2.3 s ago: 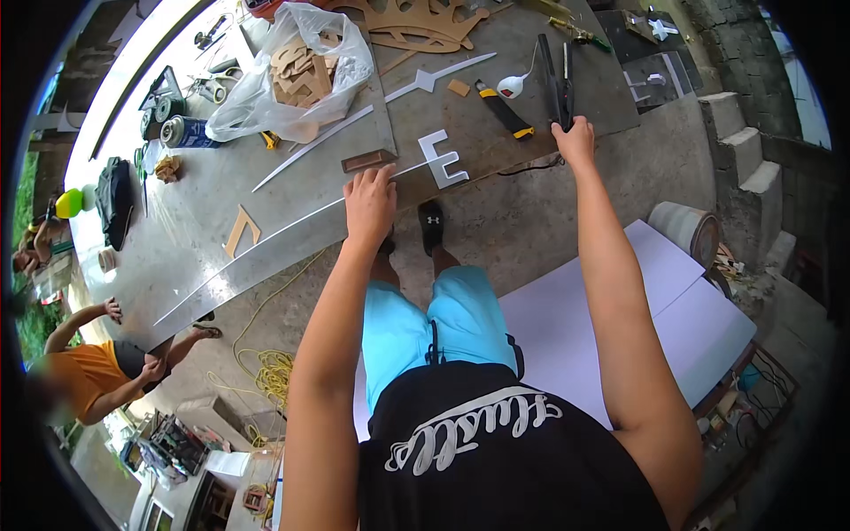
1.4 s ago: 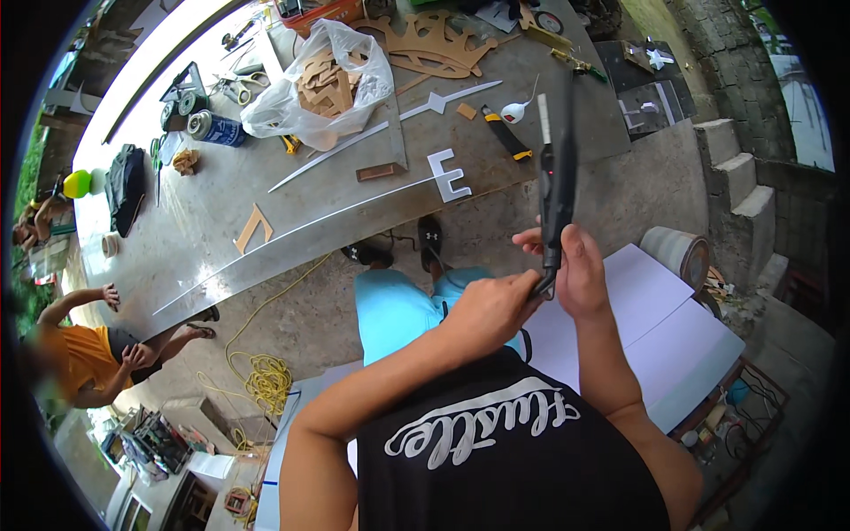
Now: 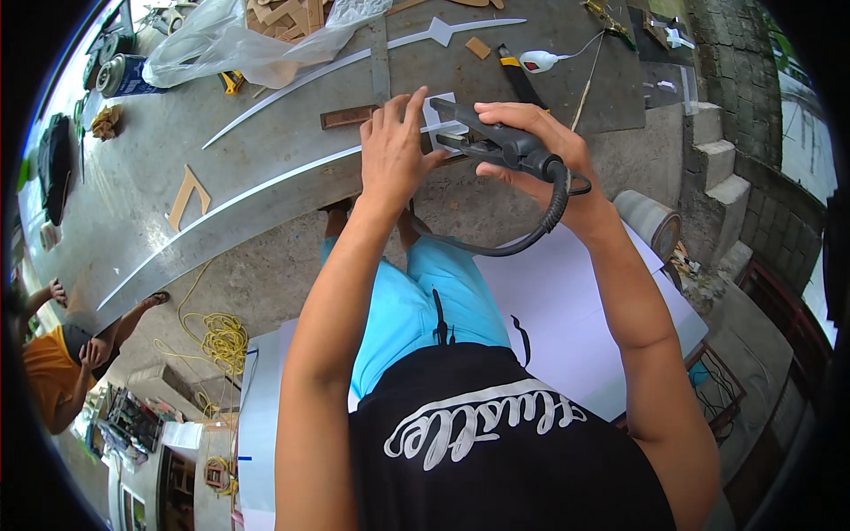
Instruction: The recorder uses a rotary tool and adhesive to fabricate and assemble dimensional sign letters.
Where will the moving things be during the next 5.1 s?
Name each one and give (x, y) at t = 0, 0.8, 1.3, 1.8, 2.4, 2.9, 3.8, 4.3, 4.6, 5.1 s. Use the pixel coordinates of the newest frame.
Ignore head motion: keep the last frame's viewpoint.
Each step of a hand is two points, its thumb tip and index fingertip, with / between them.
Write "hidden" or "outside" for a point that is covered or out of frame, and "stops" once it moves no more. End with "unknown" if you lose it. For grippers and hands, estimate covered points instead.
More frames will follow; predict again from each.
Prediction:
black hair straightener: (502, 139) (495, 137) (523, 148) (534, 162) (531, 164) (518, 153) (539, 182) (497, 133) stops
long white plastic strip: (246, 194) (256, 183) (259, 186) (269, 185) (270, 182) (268, 182) (269, 205) (259, 183) stops
left hand: (439, 153)/(423, 90) (428, 140)/(416, 120) (417, 132)/(425, 100) (421, 140)/(419, 131) (421, 138)/(419, 130) (418, 142)/(430, 108) (417, 141)/(417, 128) (413, 134)/(413, 126) stops
right hand: (482, 173)/(488, 118) (476, 163)/(476, 111) (501, 181)/(503, 120) (515, 196)/(518, 137) (511, 199)/(514, 139) (504, 193)/(503, 131) (523, 222)/(532, 161) (481, 173)/(478, 112) stops

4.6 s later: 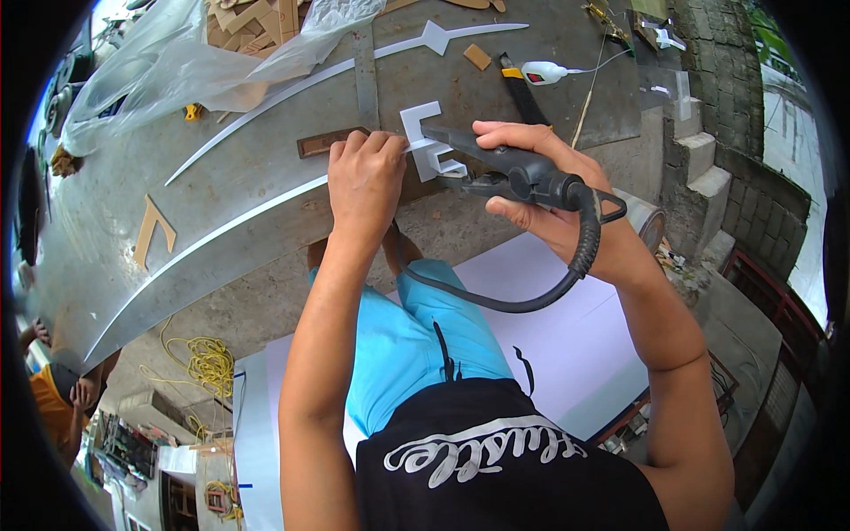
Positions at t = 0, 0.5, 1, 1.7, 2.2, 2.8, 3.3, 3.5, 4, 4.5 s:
black hair straightener: (511, 169) (509, 172) (506, 161) (478, 179) (443, 193) (464, 171) (490, 181) (491, 175) (504, 170) (498, 164)
long white plastic strip: (235, 219) (237, 224) (244, 218) (232, 222) (244, 214) (248, 204) (217, 227) (222, 230) (219, 229) (212, 230)
white letter E: (425, 142) (423, 144) (421, 143) (408, 131) (411, 149) (408, 156) (418, 141) (424, 146) (431, 143) (433, 138)
left hand: (400, 157)/(402, 147) (398, 160)/(400, 148) (396, 159)/(398, 146) (389, 164)/(402, 132) (382, 170)/(396, 136) (382, 177)/(391, 139) (393, 163)/(409, 129) (399, 159)/(413, 128) (408, 150)/(419, 123) (410, 141)/(422, 123)
right hand: (488, 212)/(488, 143) (490, 213)/(487, 144) (488, 198)/(484, 131) (472, 210)/(464, 136) (458, 231)/(448, 163) (467, 218)/(467, 150) (486, 220)/(473, 152) (486, 218)/(480, 143) (488, 204)/(482, 137) (491, 188)/(481, 133)

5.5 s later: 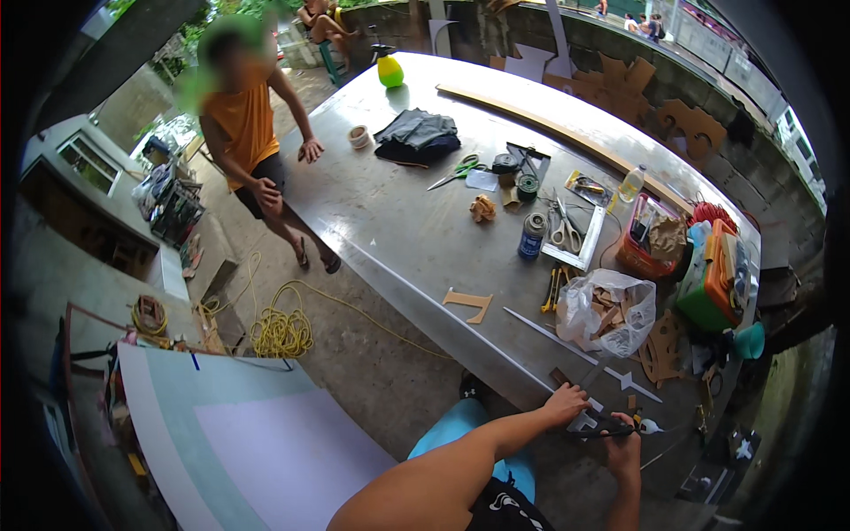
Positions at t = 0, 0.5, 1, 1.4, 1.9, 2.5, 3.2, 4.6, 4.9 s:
long white plastic strip: (445, 315) (442, 306) (440, 308) (461, 329) (455, 326) (443, 311) hidden (447, 316) (455, 328)

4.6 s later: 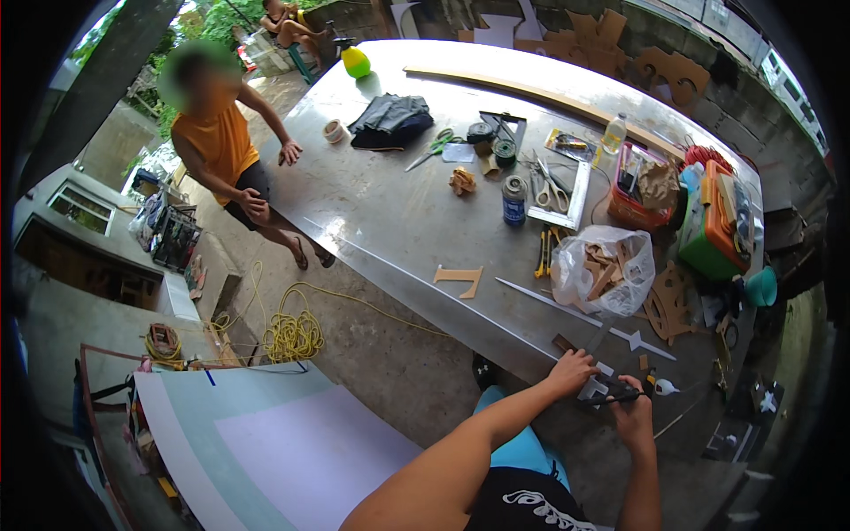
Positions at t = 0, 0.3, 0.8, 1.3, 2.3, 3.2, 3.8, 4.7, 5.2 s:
long white plastic strip: (442, 289) (451, 300) (470, 313) (469, 313) (482, 314) (480, 312) (471, 309) (462, 307) (460, 304)

